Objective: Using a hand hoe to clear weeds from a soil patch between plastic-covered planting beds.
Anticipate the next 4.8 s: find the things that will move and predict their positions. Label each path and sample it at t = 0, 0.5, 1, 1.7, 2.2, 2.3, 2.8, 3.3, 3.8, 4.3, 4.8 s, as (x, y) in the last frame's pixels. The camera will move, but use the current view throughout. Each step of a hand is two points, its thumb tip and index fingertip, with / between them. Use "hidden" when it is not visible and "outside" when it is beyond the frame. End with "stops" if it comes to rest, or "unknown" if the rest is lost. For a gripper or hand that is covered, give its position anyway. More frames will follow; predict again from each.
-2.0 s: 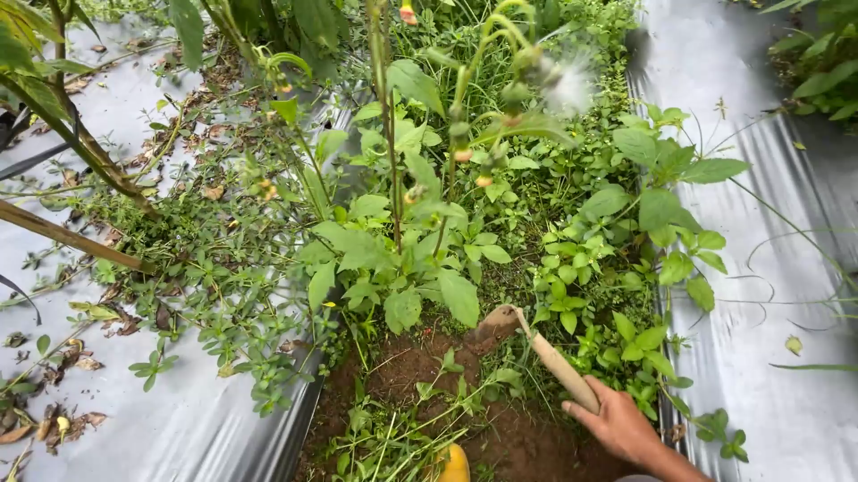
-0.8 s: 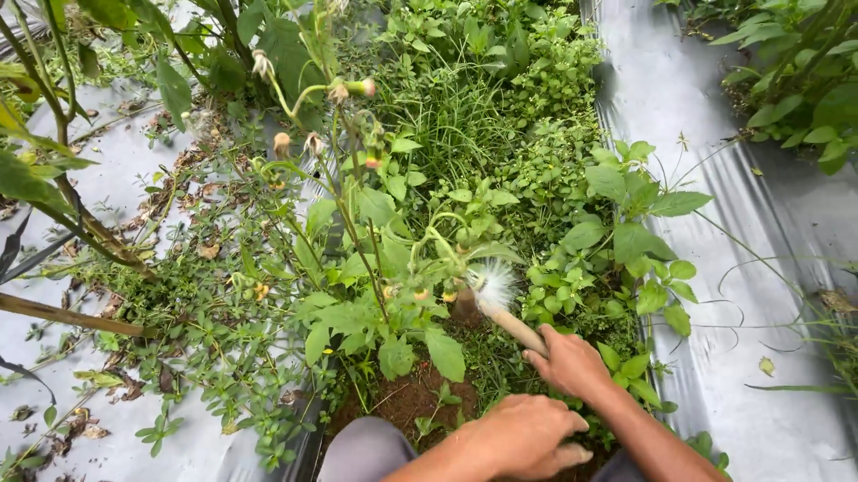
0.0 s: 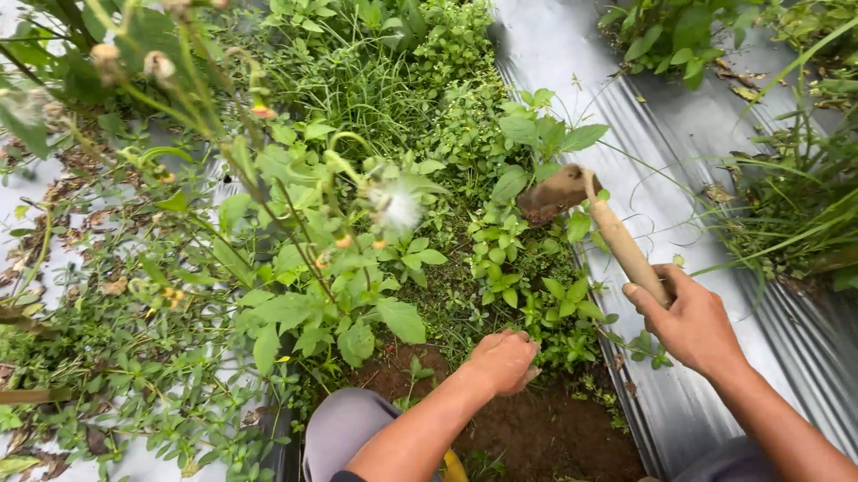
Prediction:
hand hoe with wooden handle: (606, 222) (657, 252) (667, 265) (613, 371) (592, 376) (599, 375) (589, 378) (614, 379) (619, 388) (591, 389) (586, 389)
left hand: (537, 373)/(530, 355) (655, 338)/(649, 288) (618, 348)/(594, 292) (532, 351)/(539, 343) (524, 353)/(531, 347) (519, 352)/(527, 348) (513, 356)/(523, 350) (526, 359)/(524, 320) (584, 377)/(562, 349) (544, 358)/(545, 363) (525, 364)/(533, 372)
right hand: (630, 289)/(642, 287) (667, 323)/(670, 318) (675, 334)/(681, 333) (587, 420)/(609, 428) (576, 429)/(593, 434) (579, 425)/(596, 433) (575, 430)/(590, 437) (585, 433)/(601, 445) (589, 440)/(610, 449) (577, 445)/(598, 448) (571, 443)/(589, 449)

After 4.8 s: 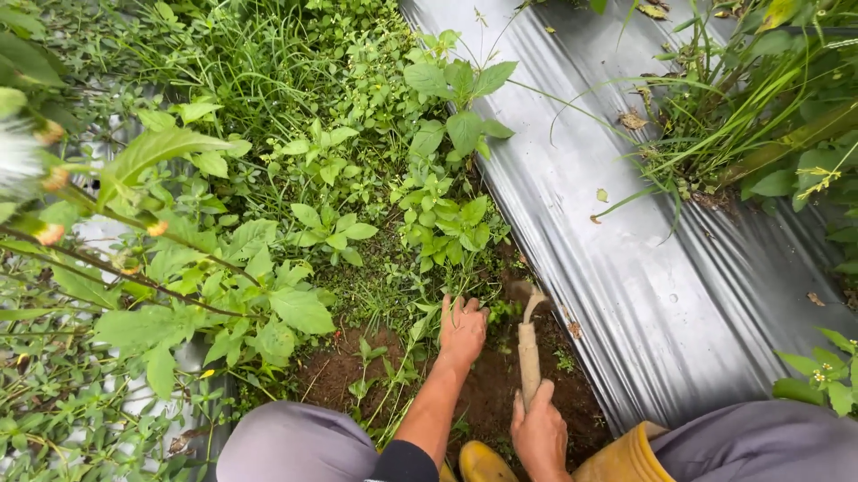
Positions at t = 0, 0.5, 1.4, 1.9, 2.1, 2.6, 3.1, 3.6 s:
hand hoe with wooden handle: (527, 339) (512, 341) (533, 315) (512, 318) (520, 316) (514, 312) (502, 307) (498, 306)
left hand: (472, 324)/(481, 330) (449, 323)/(454, 330) (478, 307)/(479, 268) (461, 304)/(473, 276) (456, 312)/(470, 278) stops
right hand: (517, 394)/(536, 396) (505, 399)/(520, 400) (515, 367)/(532, 364) (507, 373)/(524, 366) (509, 371)/(528, 362) (506, 369)/(523, 364) (501, 362)/(517, 355) (498, 359)/(514, 351)

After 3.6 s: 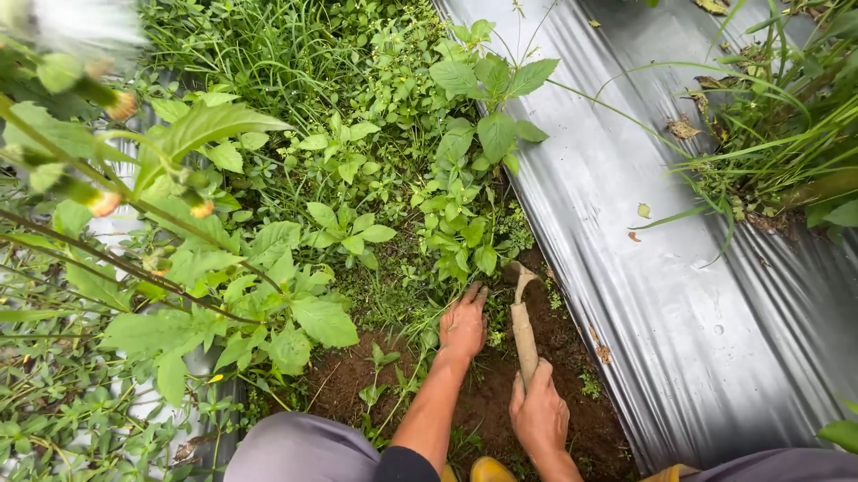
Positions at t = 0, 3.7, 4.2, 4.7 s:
hand hoe with wooden handle: (520, 320) (523, 315) (508, 347) (504, 361)
left hand: (474, 321)/(485, 289) (469, 319)/(477, 303) (448, 313)/(456, 300) (476, 340)/(473, 299)
right hand: (518, 378)/(536, 369) (513, 370)/(528, 372) (501, 403)/(514, 403) (491, 417)/(504, 420)

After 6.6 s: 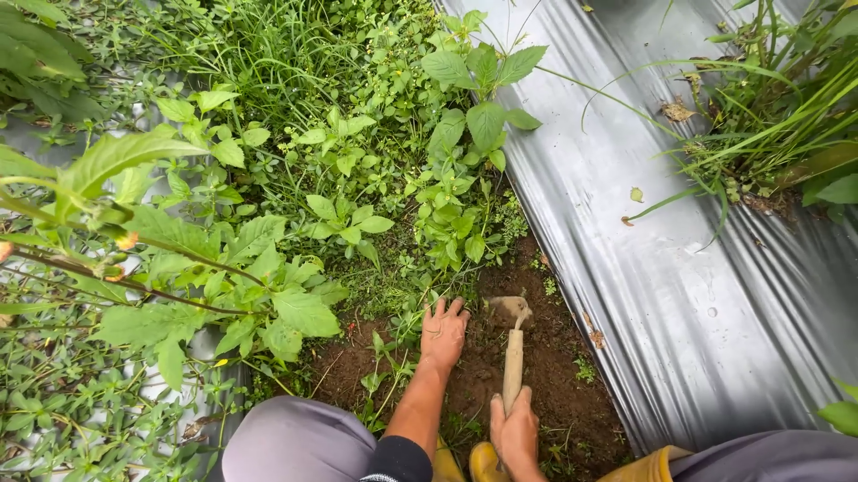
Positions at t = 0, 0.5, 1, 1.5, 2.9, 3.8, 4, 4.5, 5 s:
hand hoe with wooden handle: (515, 345) (516, 318) (516, 304) (521, 323) (504, 321) (505, 354) (504, 358) (476, 369) (498, 331)
left hand: (450, 327)/(466, 314) (450, 330)/(468, 315) (448, 331)/(467, 317) (438, 330)/(456, 319) (440, 355)/(449, 319) (437, 342)/(474, 301) (442, 343)/(462, 307) (418, 328)/(426, 324) (411, 332)/(421, 338)
right hand: (499, 393)/(509, 397) (502, 367)/(511, 373) (501, 357)/(511, 361) (498, 370)/(507, 377) (486, 363)/(490, 370) (482, 400)/(487, 409) (483, 402)/(486, 411) (458, 415)/(461, 424) (477, 373)/(482, 378)

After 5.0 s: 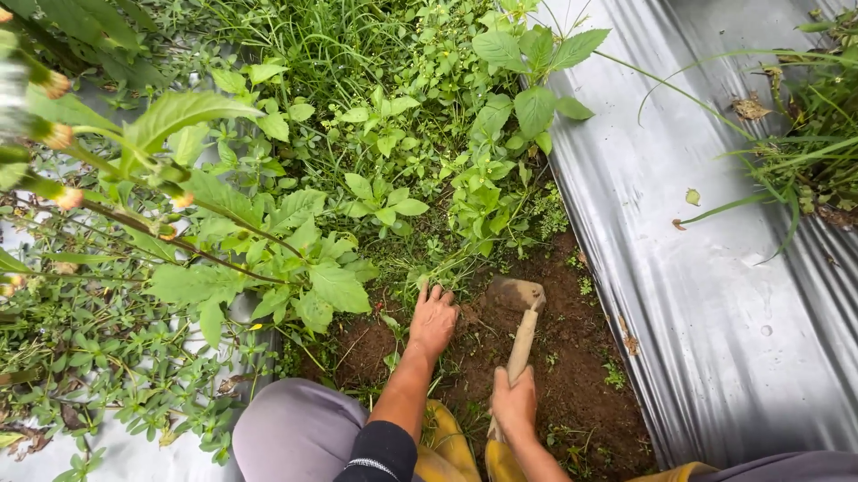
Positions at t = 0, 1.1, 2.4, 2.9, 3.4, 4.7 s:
hand hoe with wooden handle: (527, 328) (511, 341) (487, 344) (502, 305) (474, 314) (502, 326)
left hand: (438, 321)/(447, 327) (447, 339)/(474, 314) (408, 320)/(430, 305) (407, 321)/(422, 298) (401, 337)/(410, 314) (408, 354)/(420, 327)
right hand: (502, 368)/(506, 373) (488, 385)/(491, 386) (467, 389)/(468, 392) (478, 344)/(483, 345) (462, 352)/(465, 355) (474, 364)/(479, 368)

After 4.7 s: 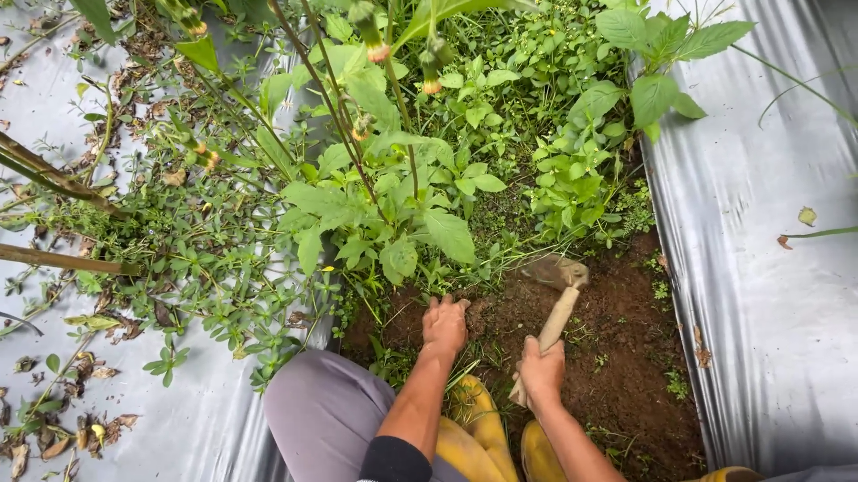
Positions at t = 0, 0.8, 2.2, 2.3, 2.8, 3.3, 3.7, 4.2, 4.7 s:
hand hoe with wooden handle: (563, 308) (532, 312) (541, 310) (552, 310) (621, 301) (604, 326) (598, 306) (600, 299) (662, 268)
left hand: (452, 323)/(467, 300) (453, 324)/(471, 307) (436, 325)/(425, 312) (449, 318)/(442, 290) (547, 290)/(545, 270) (578, 265)/(583, 243) (605, 215)/(603, 202) (611, 229)/(655, 186) (549, 222)/(584, 210)
right hand: (528, 340)/(532, 345) (511, 350)/(514, 354) (512, 361)/(520, 366) (522, 359)/(530, 363) (579, 351)/(589, 354) (570, 361)/(576, 368) (568, 348)/(574, 357) (573, 337)/(602, 347) (607, 297)/(631, 310)

